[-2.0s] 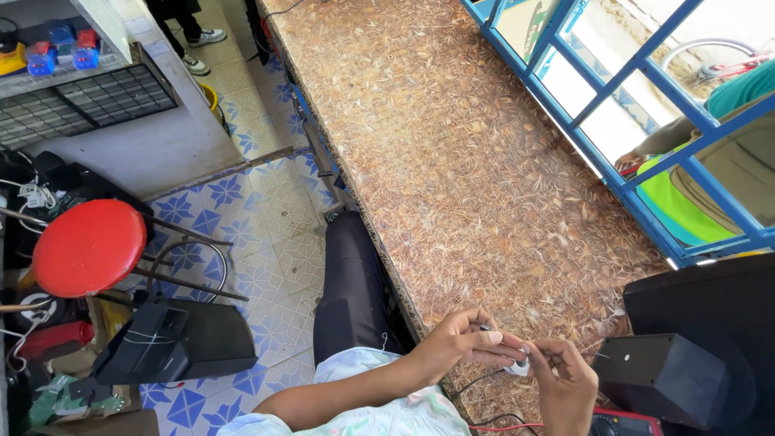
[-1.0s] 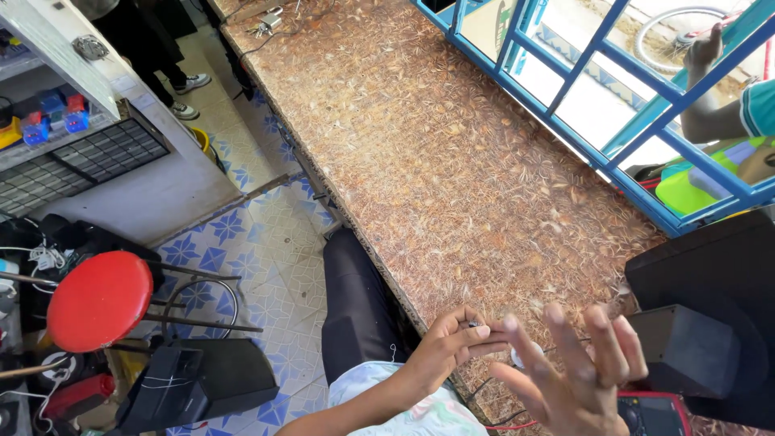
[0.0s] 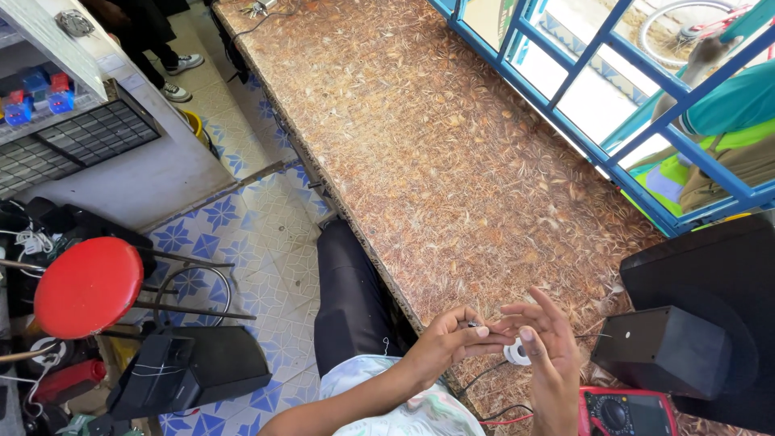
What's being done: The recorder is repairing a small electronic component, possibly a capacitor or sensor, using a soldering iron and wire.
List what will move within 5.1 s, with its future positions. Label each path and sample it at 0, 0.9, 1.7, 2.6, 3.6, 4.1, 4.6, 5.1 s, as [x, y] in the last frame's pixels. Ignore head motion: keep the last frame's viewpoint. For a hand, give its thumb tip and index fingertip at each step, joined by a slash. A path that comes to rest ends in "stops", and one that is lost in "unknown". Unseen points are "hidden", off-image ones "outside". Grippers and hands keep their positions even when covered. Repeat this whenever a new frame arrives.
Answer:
right hand: [524, 326]/[533, 290] [520, 326]/[528, 292] [532, 329]/[540, 302] [528, 330]/[531, 306] stops

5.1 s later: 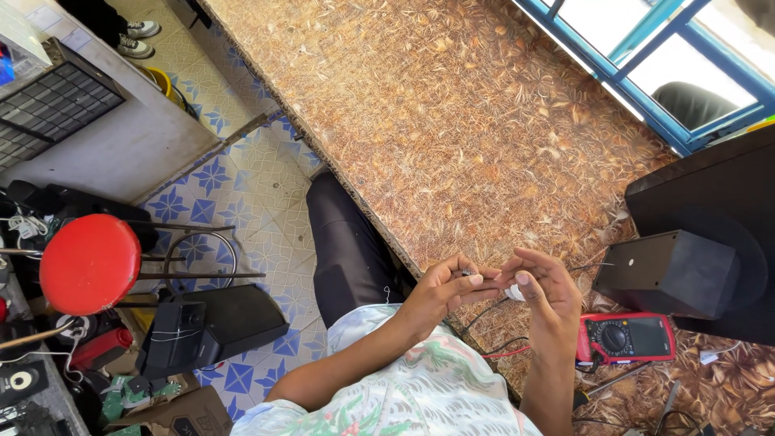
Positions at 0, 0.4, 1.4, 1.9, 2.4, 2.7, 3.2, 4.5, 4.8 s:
small black capacitor: [463, 274] [465, 272] [478, 272] [481, 296] [482, 298] [482, 298] [480, 294] stops
left hand: [474, 276]/[475, 278] [474, 277]/[474, 277] [488, 280]/[485, 281] [493, 310]/[492, 298] [494, 313]/[492, 298] [494, 311]/[494, 297] [493, 306]/[492, 294] [493, 298]/[491, 289] [495, 304]/[495, 292]
right hand: [520, 275]/[520, 252] [536, 278]/[540, 260] [504, 292]/[518, 282] [492, 296]/[509, 285] [494, 294]/[511, 282] [500, 287]/[513, 276] [499, 283]/[513, 269] [495, 310]/[516, 299] [497, 310]/[508, 298]

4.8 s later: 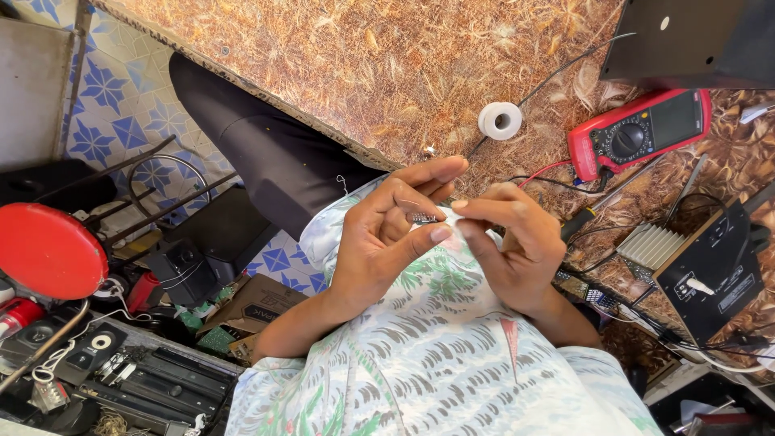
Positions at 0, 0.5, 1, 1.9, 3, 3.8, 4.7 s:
small black capacitor: [424, 219] [439, 224] [451, 216] [433, 195] [447, 177] [439, 175] [397, 165]
left hand: [444, 232]/[441, 214] [455, 234]/[452, 209] [453, 238]/[449, 207] [420, 192]/[414, 171] [435, 198]/[435, 162] [430, 190]/[426, 166] [390, 164]/[384, 154]
right hand: [457, 224]/[467, 207] [447, 230]/[460, 209] [465, 222]/[476, 214] [435, 205]/[448, 187] [445, 187]/[465, 178] [439, 186]/[459, 173] [447, 178]/[448, 170]

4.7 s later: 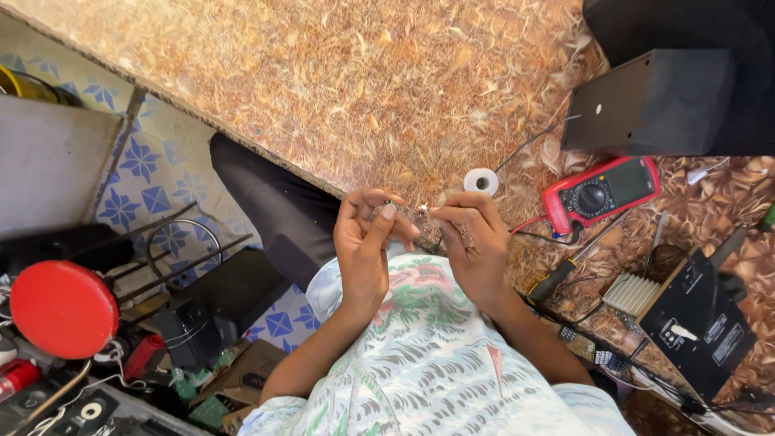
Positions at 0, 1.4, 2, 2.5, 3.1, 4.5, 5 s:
small black capacitor: [394, 208] [432, 261] [439, 232] [435, 228] [434, 228] [427, 223] [438, 244]
left hand: [388, 207]/[383, 200] [421, 258]/[431, 246] [413, 252]/[408, 208] [411, 252]/[406, 209] [413, 253]/[410, 212] [431, 271]/[428, 262] [425, 288]/[421, 280]
right hand: [438, 219]/[437, 211] [444, 260]/[443, 243] [449, 247]/[459, 238] [440, 243]/[449, 237] [442, 246]/[457, 226] [428, 276]/[457, 222] [451, 274]/[484, 251]

